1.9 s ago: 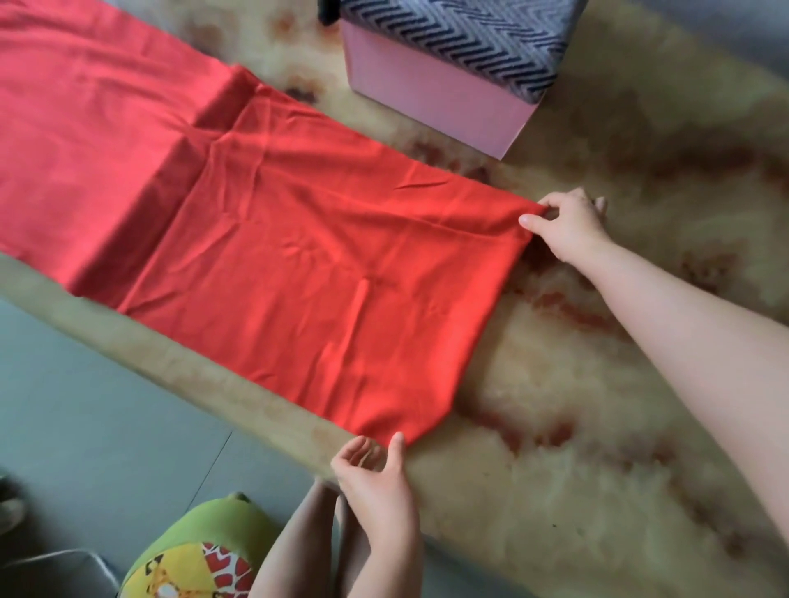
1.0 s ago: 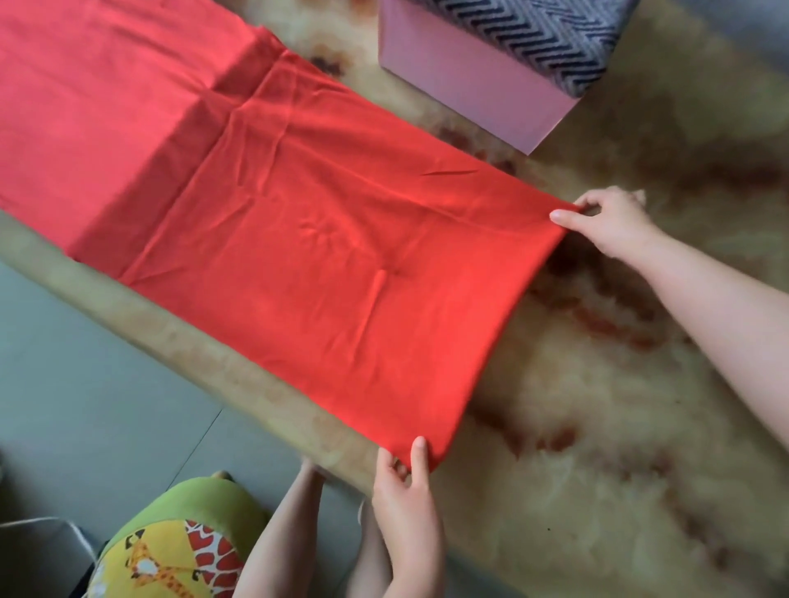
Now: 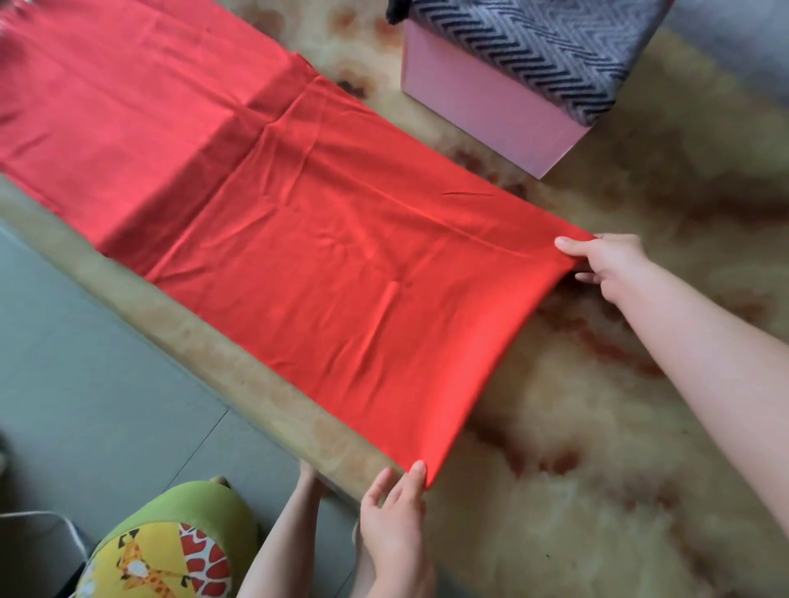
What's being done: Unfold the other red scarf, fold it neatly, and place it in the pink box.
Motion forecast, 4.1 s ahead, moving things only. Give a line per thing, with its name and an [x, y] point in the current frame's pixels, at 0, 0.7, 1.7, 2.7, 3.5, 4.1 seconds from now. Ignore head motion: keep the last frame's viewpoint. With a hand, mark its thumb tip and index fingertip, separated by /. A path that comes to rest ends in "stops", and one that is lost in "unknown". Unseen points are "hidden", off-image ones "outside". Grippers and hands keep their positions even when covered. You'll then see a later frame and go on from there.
red fringed scarf: [244, 187] [253, 195] [256, 201] [252, 203] [263, 199] [264, 205]
left hand: [426, 464]/[397, 463] [417, 462]/[430, 471] [424, 458]/[416, 460] [404, 449]/[424, 496] [266, 172]/[258, 122] [259, 106]/[256, 60]
right hand: [552, 238]/[574, 236] [576, 238]/[589, 243] [565, 252]/[568, 257] [580, 282]/[613, 262] [404, 194]/[410, 163] [315, 94]/[338, 83]

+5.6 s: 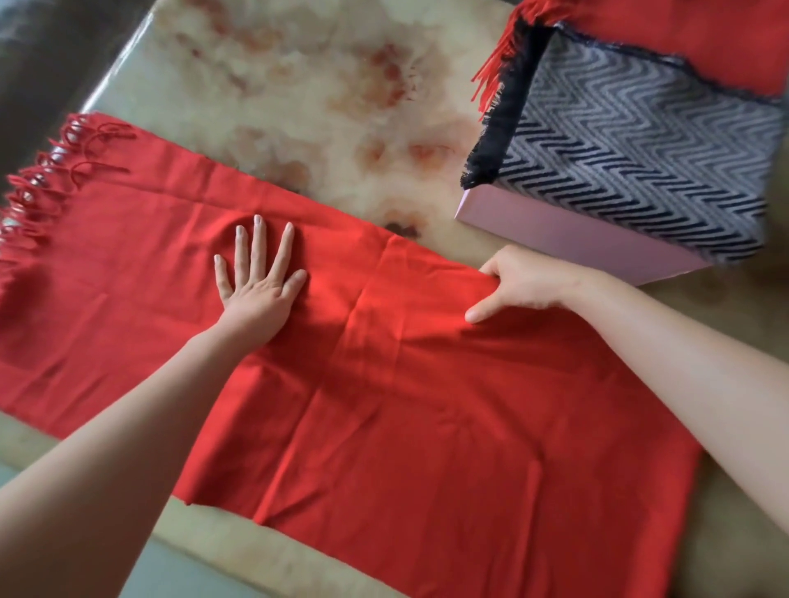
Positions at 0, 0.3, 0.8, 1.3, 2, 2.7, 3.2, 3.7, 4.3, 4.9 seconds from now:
red fringed scarf: [339, 376] [336, 377] [351, 383] [364, 389] [352, 382] [354, 392] [368, 413] [382, 431] [383, 435] [398, 457]
left hand: [300, 270]/[287, 221] [300, 269]/[286, 222] [418, 282]/[409, 234] [419, 288]/[405, 237] [391, 266]/[359, 226] [559, 503]/[533, 451] outside/[615, 584] outside outside outside
right hand: [461, 321]/[475, 310] [465, 319]/[495, 318] [511, 338]/[533, 320] [555, 337]/[566, 324] [579, 352]/[607, 349] [666, 378]/[669, 347] [710, 387]/[728, 394] [724, 382]/[763, 381] [723, 396]/[729, 390] [733, 410]/[753, 377]

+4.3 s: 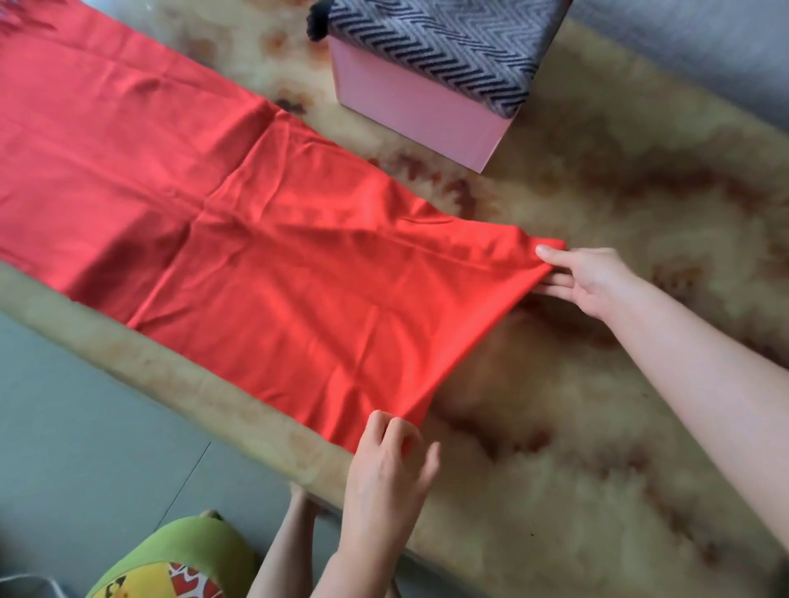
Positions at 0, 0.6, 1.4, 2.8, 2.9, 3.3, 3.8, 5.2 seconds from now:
red fringed scarf: [219, 224] [219, 226] [229, 238] [217, 237] [221, 239] [219, 238] [224, 242] [226, 243]
left hand: [435, 446]/[420, 450] [425, 466]/[424, 441] [448, 521]/[460, 456] [282, 370]/[274, 380] [279, 372]/[277, 375] [288, 383]/[281, 396] [285, 393]/[272, 403] [230, 372]/[242, 383]
right hand: [531, 255]/[538, 252] [536, 265]/[553, 238] [561, 260]/[568, 238] [421, 221]/[437, 193] [420, 216]/[437, 193] [414, 214]/[424, 202] [426, 215]/[436, 211] [363, 173]/[375, 172]

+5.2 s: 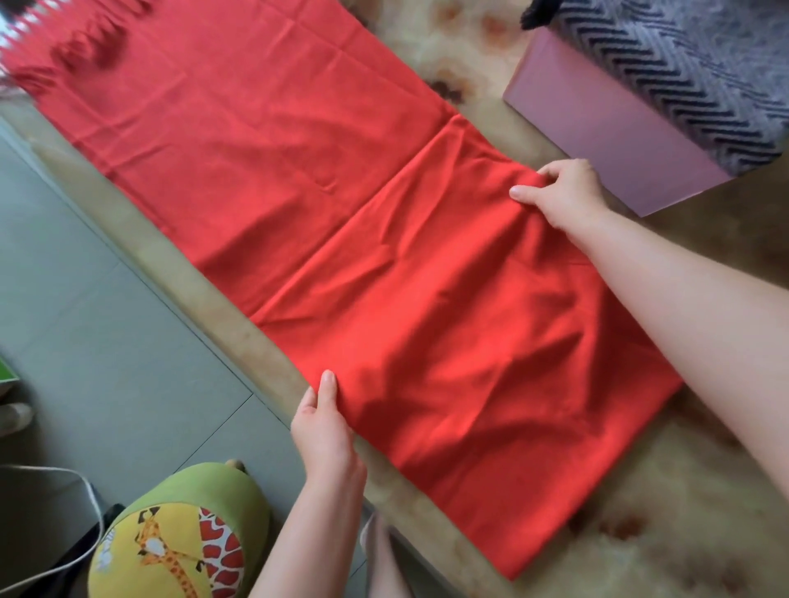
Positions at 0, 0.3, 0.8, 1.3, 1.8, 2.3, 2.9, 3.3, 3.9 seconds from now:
red fringed scarf: [351, 232] [350, 233] [352, 230] [359, 230] [364, 233] [373, 234] [372, 235] [369, 237] [314, 214]
left hand: [325, 368]/[336, 383] [345, 381]/[345, 414] [408, 434]/[410, 465] [481, 492]/[464, 528] [514, 523]/[502, 534] [538, 569]/[526, 583] outside [500, 588]/[461, 575] [217, 335]/[217, 320]
right hand: [511, 187]/[523, 189] [518, 188]/[535, 200] [611, 280]/[621, 281] [649, 322]/[638, 310] [681, 361]/[673, 347] [713, 371]/[736, 365] [718, 368]/[731, 357] [732, 334]/[755, 307] [469, 105]/[484, 77]

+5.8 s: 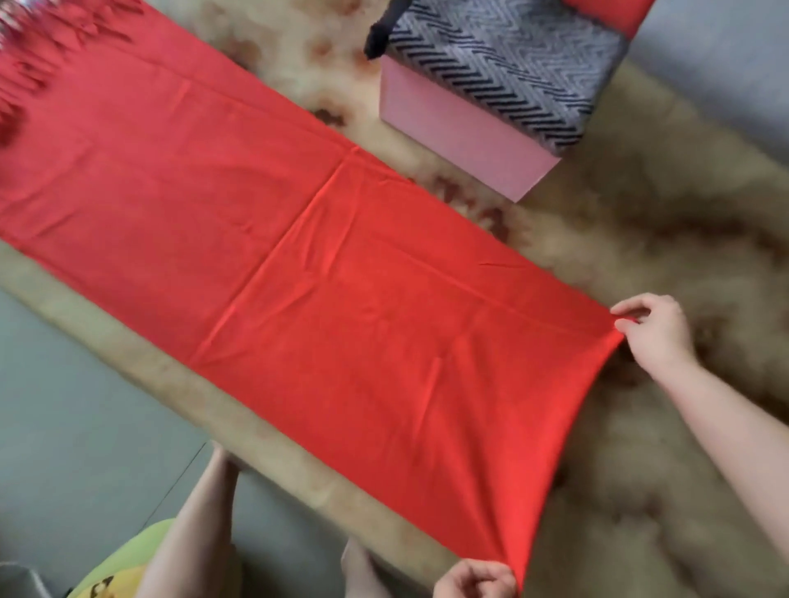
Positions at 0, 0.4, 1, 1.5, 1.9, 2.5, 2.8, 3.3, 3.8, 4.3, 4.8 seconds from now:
red fringed scarf: [284, 256] [282, 259] [286, 264] [286, 264] [286, 264] [246, 225] [252, 231] [190, 199] [177, 188] [160, 182] [160, 182]
right hand: [621, 325]/[612, 314] [621, 328]/[608, 317] [421, 290]/[434, 251] [225, 165]/[224, 142] [125, 38]/[108, 12] [96, 13]/outside [130, 32]/[114, 12] outside outside outside [90, 42]/outside

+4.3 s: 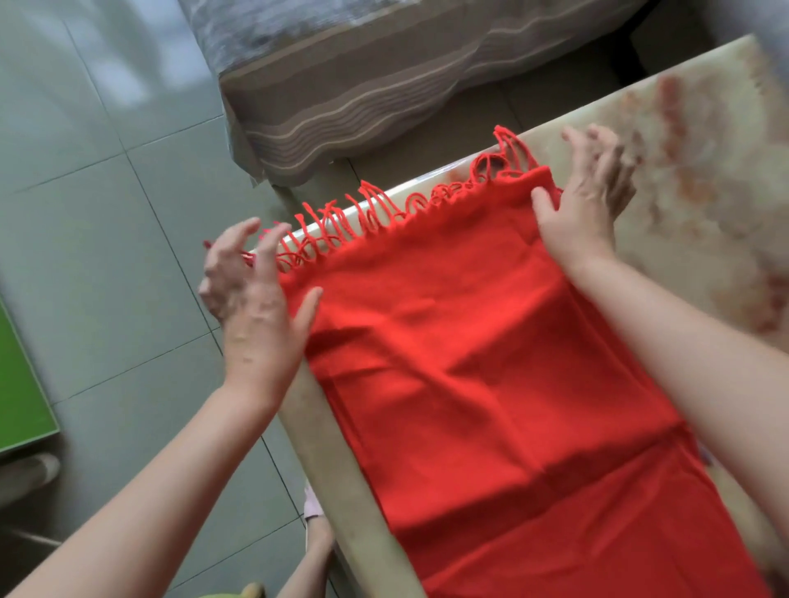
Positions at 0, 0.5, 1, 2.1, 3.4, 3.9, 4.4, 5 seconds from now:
red fringed scarf: [540, 487] [540, 487] [568, 520] [578, 530] [588, 512] [586, 514] [575, 525] [587, 541]
left hand: [313, 286]/[280, 227] [414, 360]/[403, 294] [501, 331]/[499, 271] [550, 338]/[555, 283] [558, 183]/[564, 152] [556, 179]/[568, 129] [556, 502]/[574, 468] outside
right hand: [538, 189]/[568, 132] [506, 254]/[531, 204] [620, 403]/[641, 401] [684, 492]/[688, 501] [662, 419]/[690, 400] [660, 415]/[681, 414] [678, 497]/[693, 504] [706, 552]/[719, 519]

